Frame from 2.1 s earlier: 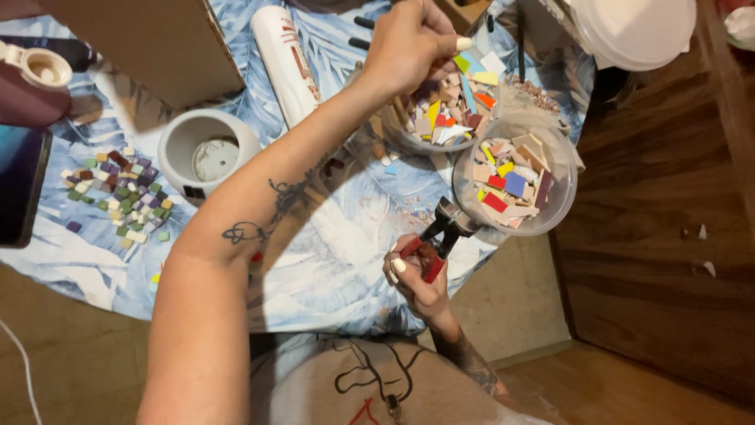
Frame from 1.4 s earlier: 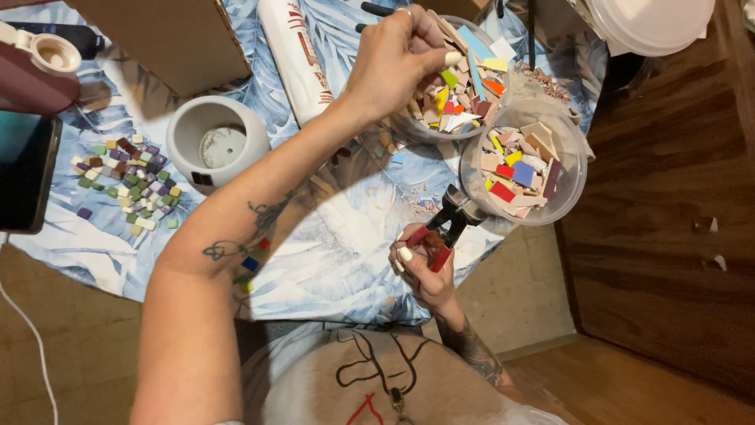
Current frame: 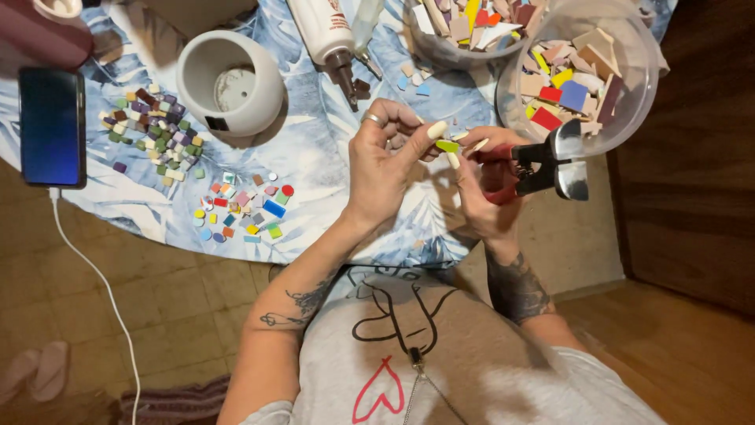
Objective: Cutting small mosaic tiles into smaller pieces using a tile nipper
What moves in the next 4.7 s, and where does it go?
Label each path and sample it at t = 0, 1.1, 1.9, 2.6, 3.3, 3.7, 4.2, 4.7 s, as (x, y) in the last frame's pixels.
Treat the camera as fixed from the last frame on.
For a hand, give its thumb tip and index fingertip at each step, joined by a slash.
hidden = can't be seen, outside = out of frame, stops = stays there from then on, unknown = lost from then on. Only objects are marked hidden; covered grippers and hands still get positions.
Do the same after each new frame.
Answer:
red-handled tile nipper: (537, 168) (489, 178) (489, 179) (491, 178) (491, 180) (489, 180) (491, 184) (494, 187)
lime green tile piece: (447, 145) (447, 158) (447, 162) (448, 163) (446, 163) (445, 163) (450, 168) (451, 170)
left hand: (430, 125)/(410, 121) (442, 146)/(433, 169) (440, 151)/(429, 168) (442, 152)/(431, 170) (440, 154)/(437, 162) (439, 157)/(427, 172) (444, 161)/(434, 181) (446, 163)/(434, 191)
right hand: (454, 150)/(481, 146) (513, 200)/(505, 175) (521, 209)/(510, 172) (519, 201)/(513, 191) (511, 207)/(504, 174) (508, 207)/(504, 176) (511, 209)/(508, 188) (506, 210)/(506, 185)

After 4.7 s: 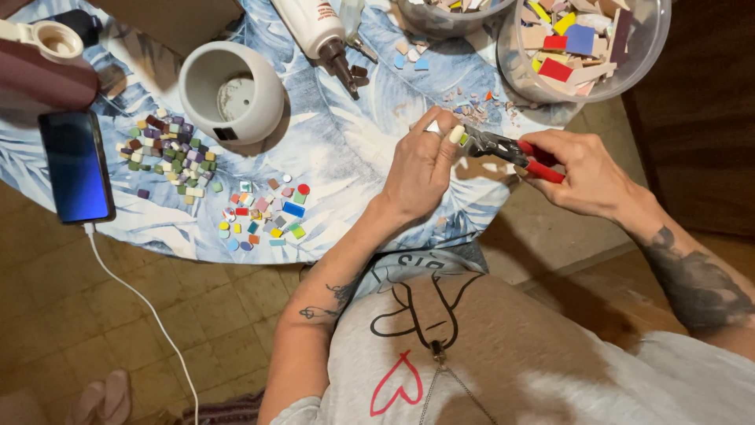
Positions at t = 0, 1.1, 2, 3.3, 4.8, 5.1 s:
lime green tile piece: (462, 139) (459, 149) (461, 148) (464, 152) stops
left hand: (456, 132)/(449, 165) (453, 144)/(445, 154) (453, 143)/(453, 152) (456, 146)/(457, 150) (445, 158)/(450, 161) (442, 165)/(451, 159)

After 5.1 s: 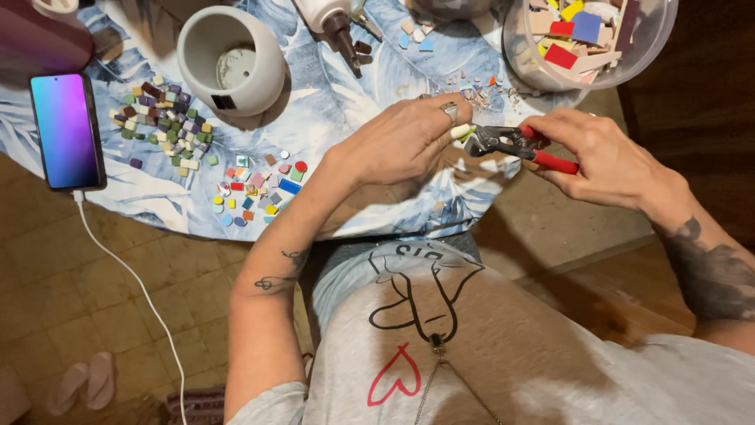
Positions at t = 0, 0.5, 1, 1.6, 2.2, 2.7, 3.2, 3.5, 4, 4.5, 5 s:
left hand: (446, 140)/(455, 134) (452, 136)/(454, 133) (451, 128)/(444, 141) (452, 135)/(449, 149) (456, 136)/(453, 145) (448, 145)/(449, 145) (454, 138)/(456, 146) (453, 139)/(451, 148) (458, 141)/(456, 150) (456, 138)/(459, 144) (460, 134)/(462, 144)
right hand: (535, 169)/(524, 128) (530, 173)/(521, 129) (534, 170)/(521, 136) (530, 173)/(521, 135) (539, 171)/(530, 153) (540, 174)/(523, 139) (531, 170)/(525, 142) stops

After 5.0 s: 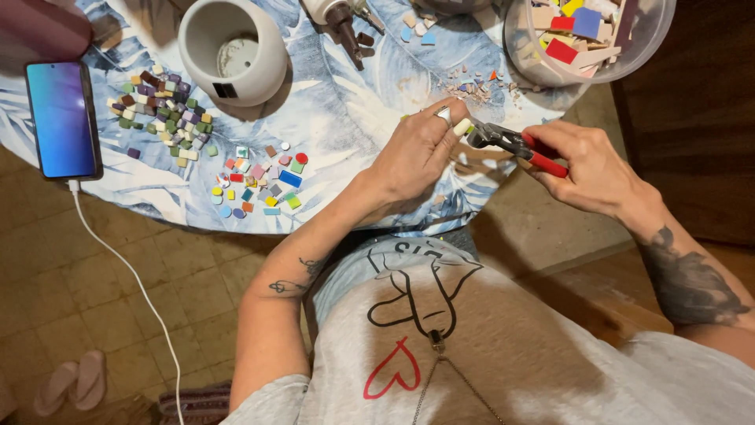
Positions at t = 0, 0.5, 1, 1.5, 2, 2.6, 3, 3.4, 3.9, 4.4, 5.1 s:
lime green tile piece: (470, 130) (465, 127) (463, 128) (464, 130) (460, 139) (464, 141) (463, 134) (463, 131) (460, 133) (459, 134) (456, 143)
left hand: (462, 124)/(464, 135) (454, 124)/(460, 137) (453, 125)/(457, 136) (455, 123)/(455, 140) (446, 138)/(443, 140) (448, 140)/(441, 145) (448, 133)/(449, 137) (457, 128)/(454, 138) (452, 133)/(448, 142) (449, 132)/(444, 141) (444, 145)/(439, 144)

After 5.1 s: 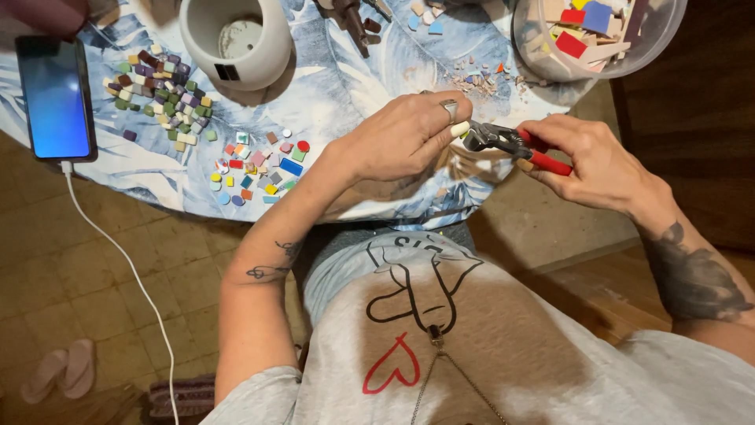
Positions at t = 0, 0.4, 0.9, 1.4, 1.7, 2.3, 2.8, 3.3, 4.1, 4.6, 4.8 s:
red-handled tile nipper: (516, 144) (516, 145) (511, 143) (510, 143) (508, 143) (512, 145) (512, 145) (509, 147) (506, 148) (502, 147) (498, 149)
left hand: (453, 135)/(447, 134) (452, 137)/(447, 133) (452, 130)/(449, 148) (454, 123)/(441, 149) (453, 126)/(443, 156) (457, 124)/(450, 153) (457, 126)/(448, 140) (454, 127)/(445, 148) (451, 130)/(447, 148) (461, 115)/(460, 136) (465, 114)/(460, 133)
right hand: (525, 166)/(521, 139) (526, 168)/(518, 137) (524, 164)/(519, 134) (522, 166)/(518, 132) (523, 167)/(519, 132) (525, 166)/(520, 141) (522, 168)/(516, 134) (526, 166)/(514, 138) (516, 166)/(511, 142) (513, 176)/(508, 140) (503, 177)/(505, 137)

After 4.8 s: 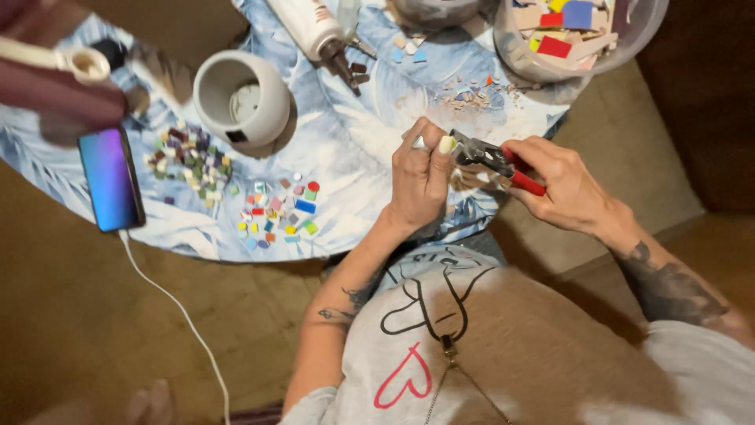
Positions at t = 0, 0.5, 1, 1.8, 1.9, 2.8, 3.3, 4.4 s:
lime green tile piece: (453, 144) (454, 145) (456, 152) (437, 151) (434, 152) (433, 156) (436, 156) (431, 171)
left hand: (445, 141)/(447, 157) (445, 143)/(448, 160) (450, 148)/(442, 159) (425, 149)/(444, 141) (423, 153)/(441, 142) (421, 157)/(436, 151) (422, 153)/(441, 152) (417, 169)/(427, 172)
right hand: (507, 187)/(502, 148) (505, 187)/(500, 153) (519, 183)/(506, 152) (511, 177)/(495, 142) (510, 178)/(493, 145) (500, 177)/(486, 149) (520, 170)/(506, 156) (510, 186)/(490, 152)

